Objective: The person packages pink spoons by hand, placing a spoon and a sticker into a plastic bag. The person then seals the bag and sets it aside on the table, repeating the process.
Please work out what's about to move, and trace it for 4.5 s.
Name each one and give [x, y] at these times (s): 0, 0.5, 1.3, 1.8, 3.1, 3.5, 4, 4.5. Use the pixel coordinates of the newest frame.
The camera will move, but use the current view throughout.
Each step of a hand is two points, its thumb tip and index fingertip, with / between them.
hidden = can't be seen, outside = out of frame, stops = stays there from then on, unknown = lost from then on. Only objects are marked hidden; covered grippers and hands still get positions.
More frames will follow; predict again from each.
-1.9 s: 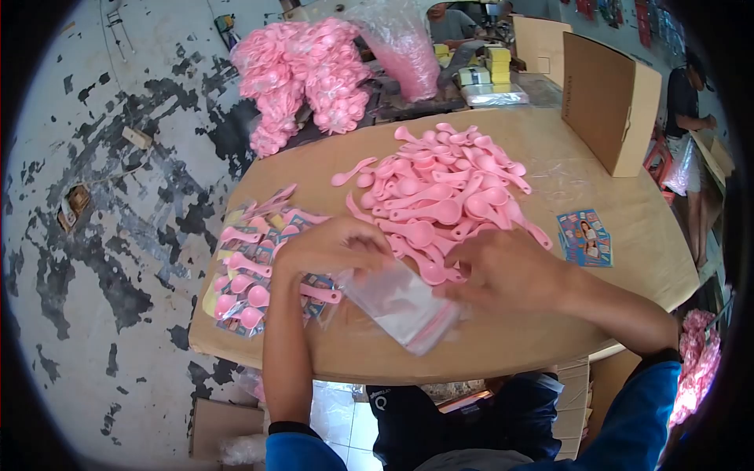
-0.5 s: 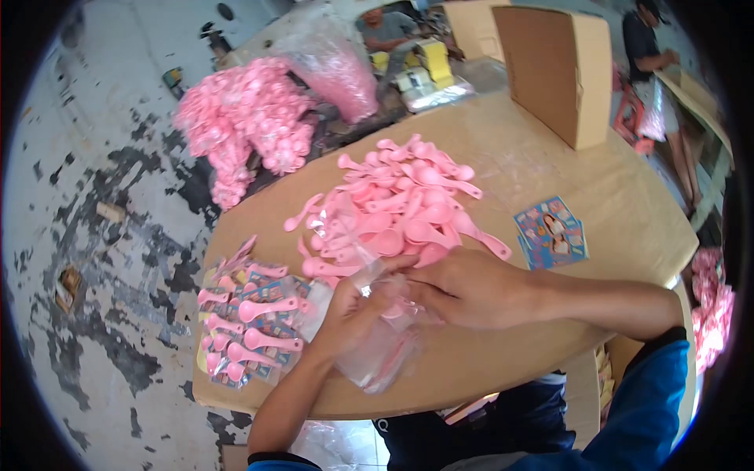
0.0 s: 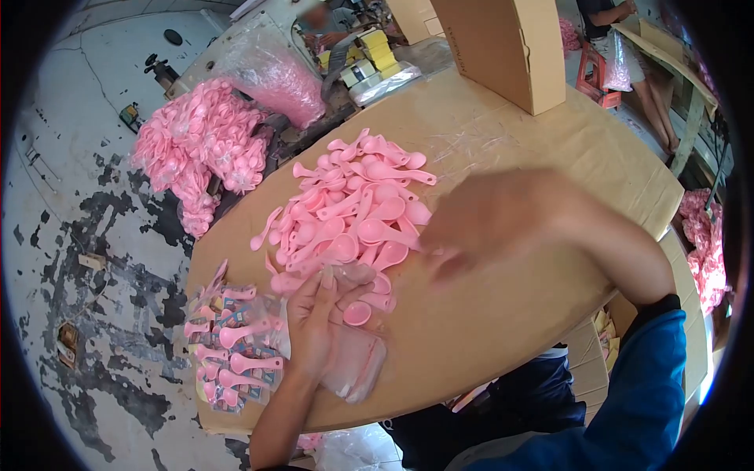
clear plastic bag: [336, 268] [319, 272] [300, 284] [298, 283] [346, 288] [366, 306] [312, 275] [311, 272]
blue sticker card: [506, 211] [503, 212] [468, 161] [381, 242] [357, 290] [350, 312] [297, 288] [295, 282]
pink plastic spoon: [398, 173] [398, 173] [398, 173] [398, 173] [398, 173] [398, 173] [394, 173] [400, 148]
left hand: [327, 276]/[347, 270] [328, 279]/[340, 266] [314, 273]/[329, 259] [301, 271]/[309, 251] [363, 295]/[349, 254] [383, 340]/[362, 260] [319, 286]/[304, 256] [317, 283]/[300, 255]
right hand: [442, 274]/[439, 249] [527, 216]/[515, 177] [473, 168]/[485, 161] [387, 261]/[381, 254] [378, 298]/[367, 293] [370, 301]/[354, 290] [416, 178]/[414, 168] [428, 145]/[428, 154]

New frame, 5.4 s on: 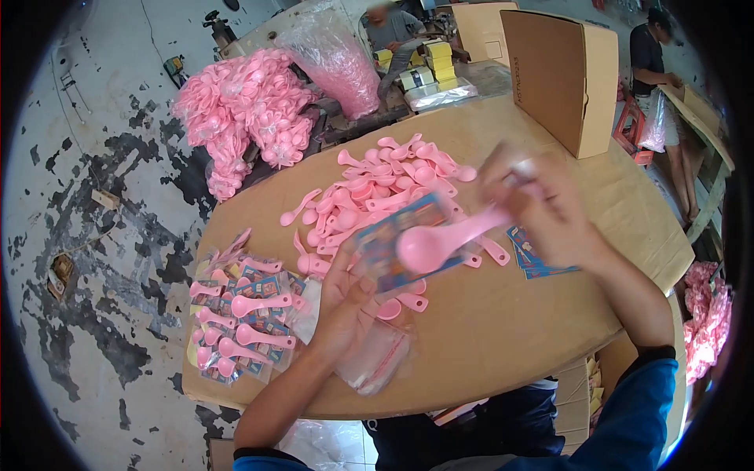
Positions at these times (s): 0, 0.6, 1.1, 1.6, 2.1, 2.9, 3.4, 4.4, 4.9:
clear plastic bag: [434, 233] [417, 276] [432, 302] [449, 331] [435, 309] [423, 311] [426, 301] [435, 305] [407, 286]
blue sticker card: [406, 244] [425, 290] [437, 318] [449, 346] [439, 327] [425, 320] [427, 307] [436, 311] [407, 292]
pink plastic spoon: [454, 235] [405, 266] [416, 284] [440, 306] [419, 285] [411, 278] [415, 267] hidden hidden
left hand: [371, 272]/[375, 232] [448, 315]/[445, 275] [403, 283]/[414, 253] [431, 307]/[420, 255] [410, 279]/[412, 244] [388, 270]/[409, 258] [397, 273]/[408, 259] [404, 294]/[405, 288] [394, 293]/[372, 267]
right hand: [491, 194]/[484, 195] [449, 230]/[426, 195] [450, 234]/[441, 223] [445, 270]/[435, 254] [542, 160]/[539, 160] [432, 283]/[418, 271] [447, 260]/[421, 252] [464, 255]/[455, 271] [438, 289]/[425, 251]

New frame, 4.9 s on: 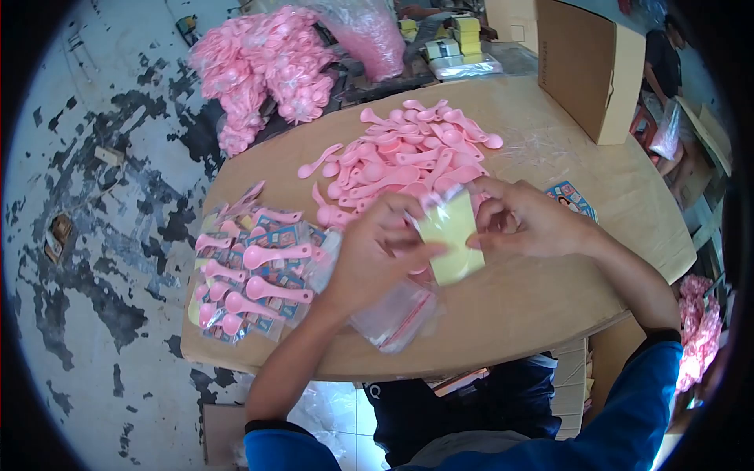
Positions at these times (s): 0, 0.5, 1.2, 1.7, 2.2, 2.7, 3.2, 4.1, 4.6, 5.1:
clear plastic bag: [449, 234] [275, 266] [274, 254] [275, 239] [276, 225] stops
blue sticker card: [450, 239] [277, 274] hidden hidden [270, 231] stops
clear plastic bag: hidden [365, 293] [366, 281] [400, 200] [488, 231] [492, 228] [408, 199] [393, 190] [384, 192] [358, 190]
blue sticker card: [570, 198] [570, 198] [570, 198] [570, 198] [570, 198] [564, 206] [559, 213] [504, 196] [480, 195] [474, 205]
left hand: [431, 242]/[411, 214] [296, 283]/[301, 262] [286, 266]/[301, 245] [337, 249]/[339, 215] [504, 256]/[500, 241] [499, 224]/[501, 209] [437, 192]/[447, 185] [420, 185]/[434, 178] [412, 182]/[428, 168] [409, 182]/[420, 170]
right hand: [476, 241]/[462, 204] [395, 288]/[408, 263] [426, 262]/[425, 259] [477, 207]/[467, 206] [512, 199]/[503, 192] [524, 210]/[516, 206] [565, 217]/[552, 194] [503, 182]/[492, 177] [487, 198]/[478, 188] [485, 205]/[474, 197]

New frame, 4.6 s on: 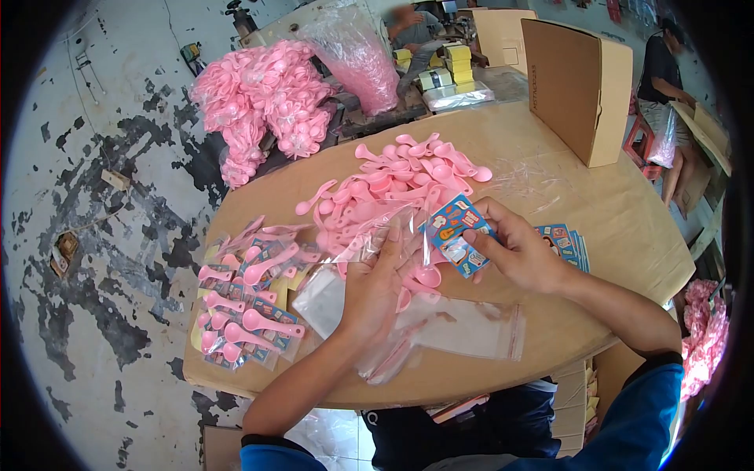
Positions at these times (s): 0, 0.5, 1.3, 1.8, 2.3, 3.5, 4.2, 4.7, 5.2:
clear plastic bag: [368, 235] [344, 234] [406, 243] [446, 288] [383, 238] [383, 239] [393, 245] [422, 271] [400, 246]
blue sticker card: [459, 235] [456, 245] [430, 249] [411, 294] [341, 245] [343, 245] [352, 250] [372, 276] [353, 261]
pink plastic spoon: hidden hidden hidden hidden [498, 235] [506, 225] [508, 245] [498, 246] [501, 212]
left hand: [392, 226]/[410, 210] [390, 227]/[403, 212] [432, 255]/[442, 240] [461, 288]/[459, 243] [403, 250]/[383, 212] [397, 245]/[380, 207] [413, 250]/[394, 216] [440, 290]/[423, 243] [415, 265]/[397, 224]
right hand: [466, 237]/[459, 228] [465, 245]/[456, 236] [468, 265]/[454, 267] [455, 283]/[449, 280] [480, 219]/[477, 228] [521, 199]/[517, 198] [524, 164]/[513, 155] [523, 273]/[522, 255] [526, 229]/[523, 208]

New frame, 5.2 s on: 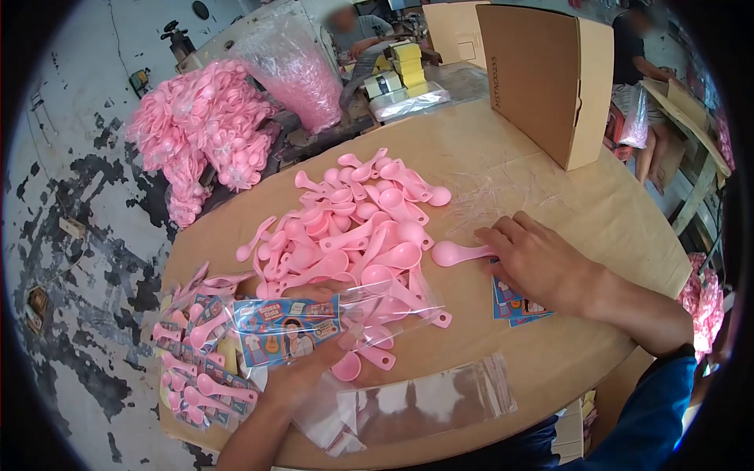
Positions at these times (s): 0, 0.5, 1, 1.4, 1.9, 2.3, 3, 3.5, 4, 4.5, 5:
clear plastic bag: [330, 321] [305, 297] [368, 322] [417, 234] [345, 324] [407, 350] [417, 374] [407, 352] [395, 340] [397, 343] [414, 360]
blue sticker card: [287, 330] [268, 309] [313, 329] [381, 264] [365, 336] [416, 377] [418, 395] [411, 385] [403, 359] [405, 364] [417, 382]
pink plastic spoon: [463, 252] [467, 250] [411, 338] [417, 259] [314, 333] [381, 340] [397, 349] [387, 340] [367, 325] [368, 323] [389, 337]
left hand: [353, 341]/[324, 295] [320, 317]/[295, 272] [375, 350]/[348, 288] [338, 315]/[305, 256] [377, 344]/[375, 304] [372, 334]/[394, 314] [388, 340]/[381, 289] [372, 333]/[375, 285] [350, 313]/[375, 301] [350, 310]/[382, 296] [361, 321]/[390, 303]
right hand: [497, 266]/[491, 241] [495, 245]/[484, 248] [467, 339]/[436, 335] [479, 209]/[493, 208] [381, 307]/[373, 241] [417, 318]/[417, 315] [402, 310]/[393, 290] [514, 210]/[512, 208] [565, 355]/[543, 357] [558, 274]/[549, 267] [406, 349]/[392, 332]

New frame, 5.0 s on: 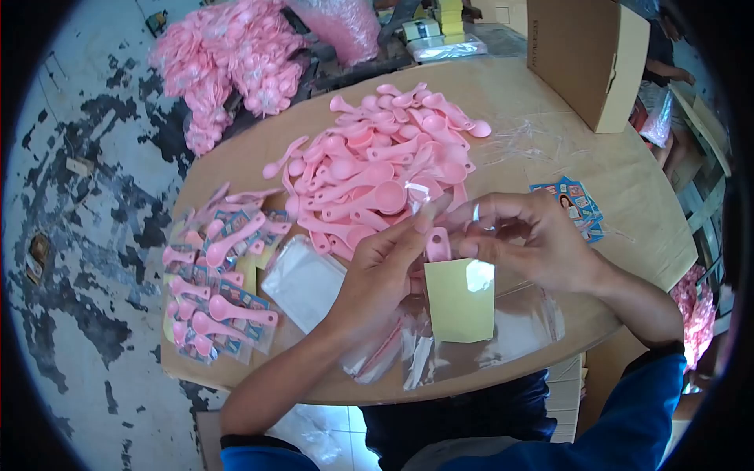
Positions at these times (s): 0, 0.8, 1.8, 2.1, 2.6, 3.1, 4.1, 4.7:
clear plastic bag: [456, 277] [460, 270] [441, 243] [152, 180] [189, 256] stops
blue sticker card: [459, 300] [461, 285] [441, 255] [323, 261] [185, 261] stops
pink plastic spoon: [438, 246] [442, 230] [417, 193] [148, 184] [186, 258] stops
clear plastic bag: [492, 333] [492, 333] [492, 333] [474, 339] [482, 308] [529, 191] [346, 206] [338, 208]
blue sticker card: [568, 206] [568, 206] [568, 206] [568, 206] [568, 206] [568, 206] [553, 168] [534, 186]
left hand: [422, 217]/[442, 210] [427, 221]/[441, 213] [425, 240]/[401, 204] [154, 227]/[142, 229] [314, 332]/[326, 315] [509, 345]/[514, 288] [418, 220]/[420, 201] [399, 206]/[408, 198]
right hand: [468, 247]/[452, 232] [483, 218]/[461, 203] [517, 226]/[495, 233] [501, 318]/[494, 288] [493, 289]/[491, 278] [536, 170]/[532, 164] [563, 177]/[582, 166] [551, 216]/[549, 174]

